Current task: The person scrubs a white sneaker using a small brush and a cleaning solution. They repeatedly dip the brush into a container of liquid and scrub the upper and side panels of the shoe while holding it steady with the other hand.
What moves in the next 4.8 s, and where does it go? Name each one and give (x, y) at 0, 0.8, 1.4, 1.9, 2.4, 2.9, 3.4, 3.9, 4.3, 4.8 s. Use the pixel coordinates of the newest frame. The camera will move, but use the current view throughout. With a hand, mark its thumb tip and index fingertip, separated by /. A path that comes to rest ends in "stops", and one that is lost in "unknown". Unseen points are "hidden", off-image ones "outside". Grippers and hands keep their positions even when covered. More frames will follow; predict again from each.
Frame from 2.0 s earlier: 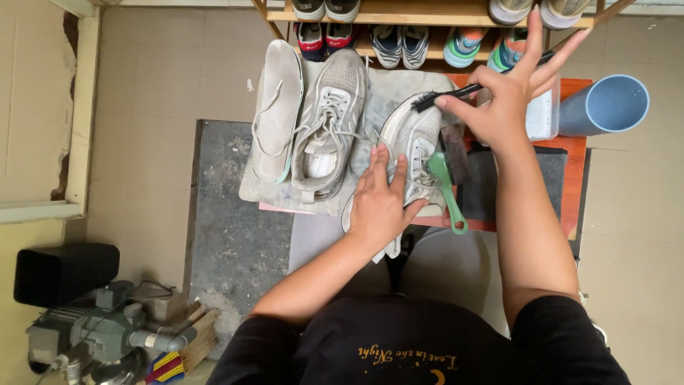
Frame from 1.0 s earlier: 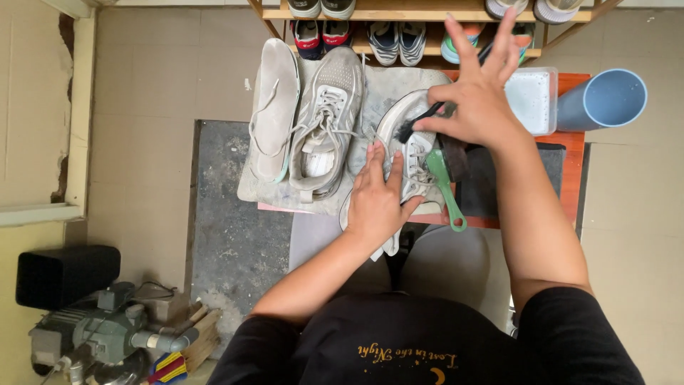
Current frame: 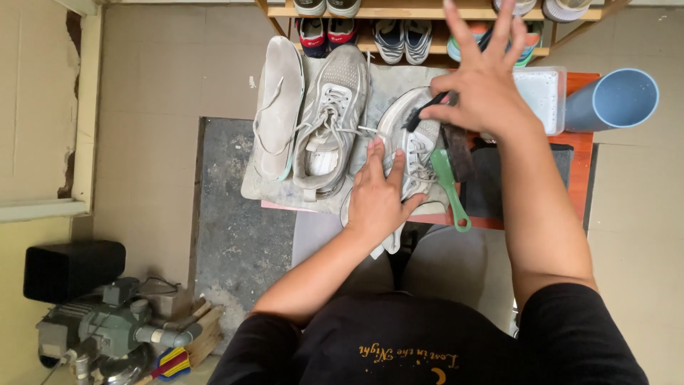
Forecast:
small black brush: (444, 96) (415, 107) (422, 102) (422, 104) (415, 108) (423, 98) (410, 110) (438, 81) (442, 82) (420, 102)
right hand: (419, 111)/(441, 101) (403, 122)/(410, 108) (419, 110)/(417, 99) (418, 113)/(419, 103) (406, 114)/(409, 104) (418, 104)/(420, 92) (402, 118)/(405, 104) (420, 97)/(436, 88) (418, 103)/(441, 85) (406, 116)/(416, 106)

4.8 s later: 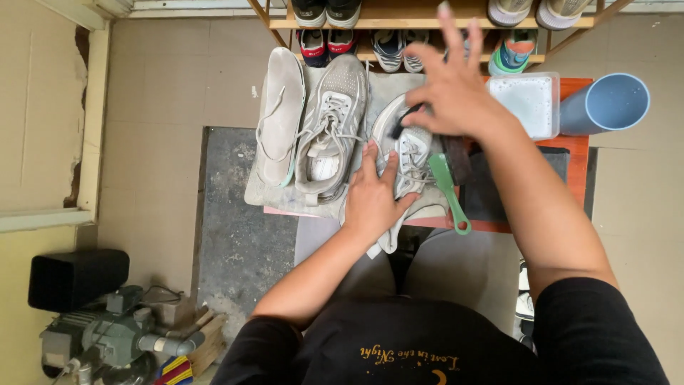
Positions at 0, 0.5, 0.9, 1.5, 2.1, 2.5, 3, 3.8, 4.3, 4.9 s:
white sneaker: (398, 159) (396, 159) (396, 158) (395, 158) (395, 161) (396, 171) (398, 173) (399, 169) (349, 132) (414, 114)
small black brush: (417, 108) (427, 96) (421, 105) (438, 86) (474, 108) (439, 151) (437, 167) (454, 148) (521, 145) (455, 126)
left hand: (416, 195)/(393, 153) (412, 193)/(392, 153) (412, 194)/(391, 152) (411, 194)/(391, 152) (417, 195)/(383, 138) (398, 154)/(382, 124) (398, 138)/(394, 109) (364, 151)/(395, 58) (315, 123)/(263, 94) (401, 179)/(351, 166)
right hand: (404, 122)/(413, 112) (411, 107)/(421, 102) (403, 117)/(417, 112) (415, 92)/(432, 92) (459, 107)/(473, 121) (410, 167)/(436, 147) (418, 172)/(441, 143) (433, 160)/(456, 130) (494, 137)/(506, 127) (433, 127)/(465, 85)

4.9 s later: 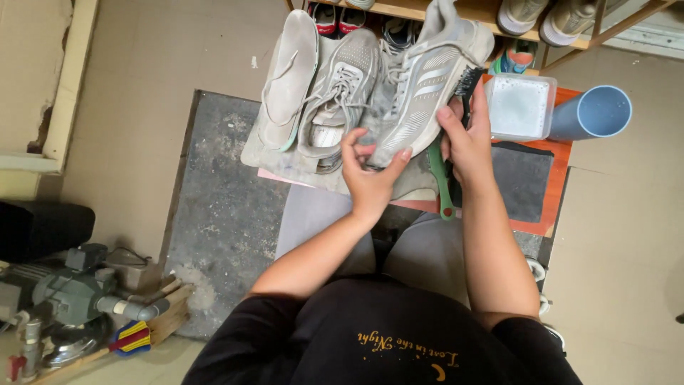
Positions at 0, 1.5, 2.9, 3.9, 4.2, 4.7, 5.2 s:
white sneaker: (430, 88) (431, 96) (422, 95) (418, 95) (423, 95) (426, 91) (416, 81)
small black brush: (465, 107) (448, 135) (441, 134) (432, 135) (436, 135) (447, 136) (445, 136)
left hand: (408, 149)/(362, 130) (417, 162)/(401, 122) (374, 139)/(373, 102) (404, 195)/(382, 142) (402, 193)/(382, 137) (405, 170)/(412, 140) (394, 147)/(408, 130)
right hand: (445, 104)/(480, 69) (421, 140)/(439, 114) (420, 137)/(436, 109) (424, 136)/(433, 107) (430, 140)/(436, 110) (437, 135)/(444, 107) (423, 137)/(431, 117)

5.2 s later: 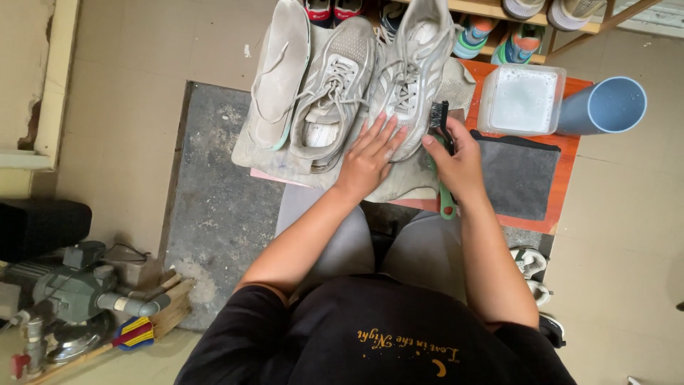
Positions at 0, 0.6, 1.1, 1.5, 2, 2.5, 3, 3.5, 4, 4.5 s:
small black brush: (446, 136) (444, 150) (448, 162) (428, 162) (437, 157) (434, 158) (431, 149) (432, 166) (431, 158) (431, 147)
left hand: (392, 148)/(407, 130) (413, 159)/(390, 114) (409, 162)/(386, 112) (409, 164)/(378, 107) stops
right hand: (423, 137)/(432, 115) (446, 145)/(447, 143) (432, 160)/(434, 158) (409, 159)/(415, 156) (418, 152)/(427, 155) (415, 155)/(423, 156) (408, 140)/(420, 143) (411, 165)/(420, 165) (407, 154)/(417, 155) (406, 139)/(417, 142)

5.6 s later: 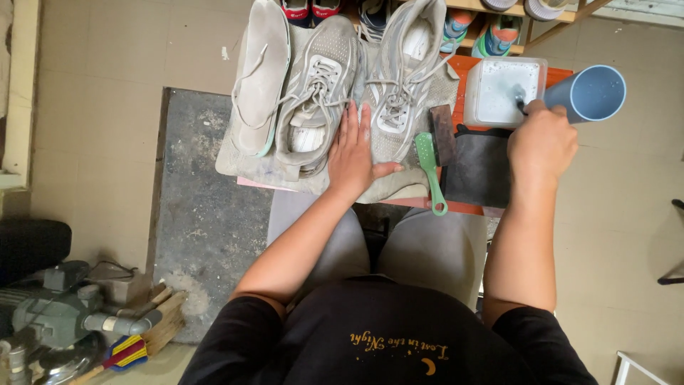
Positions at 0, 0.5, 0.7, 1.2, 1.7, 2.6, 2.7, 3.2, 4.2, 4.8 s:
small black brush: (527, 111) (510, 112) (530, 109) (526, 119) (513, 113) (413, 150) (413, 145) stops
right hand: (539, 133)/(527, 114) (524, 118)/(520, 119) (542, 119)/(539, 115) (530, 129)/(537, 127) (521, 127)/(521, 121) (419, 157)/(425, 158) (418, 153)/(427, 154) (418, 153)/(432, 156) (411, 154)/(429, 159) (410, 154)/(427, 161)

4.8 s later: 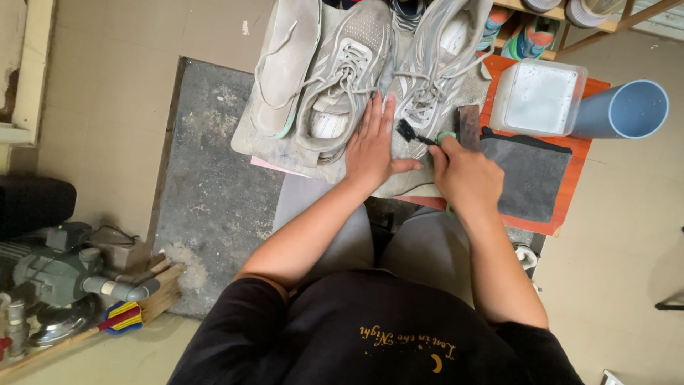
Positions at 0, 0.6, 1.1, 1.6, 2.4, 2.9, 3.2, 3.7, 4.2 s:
small black brush: (432, 143) (433, 140) (430, 143) (434, 157) (432, 154) (433, 138) (428, 152) (428, 143) (428, 160)

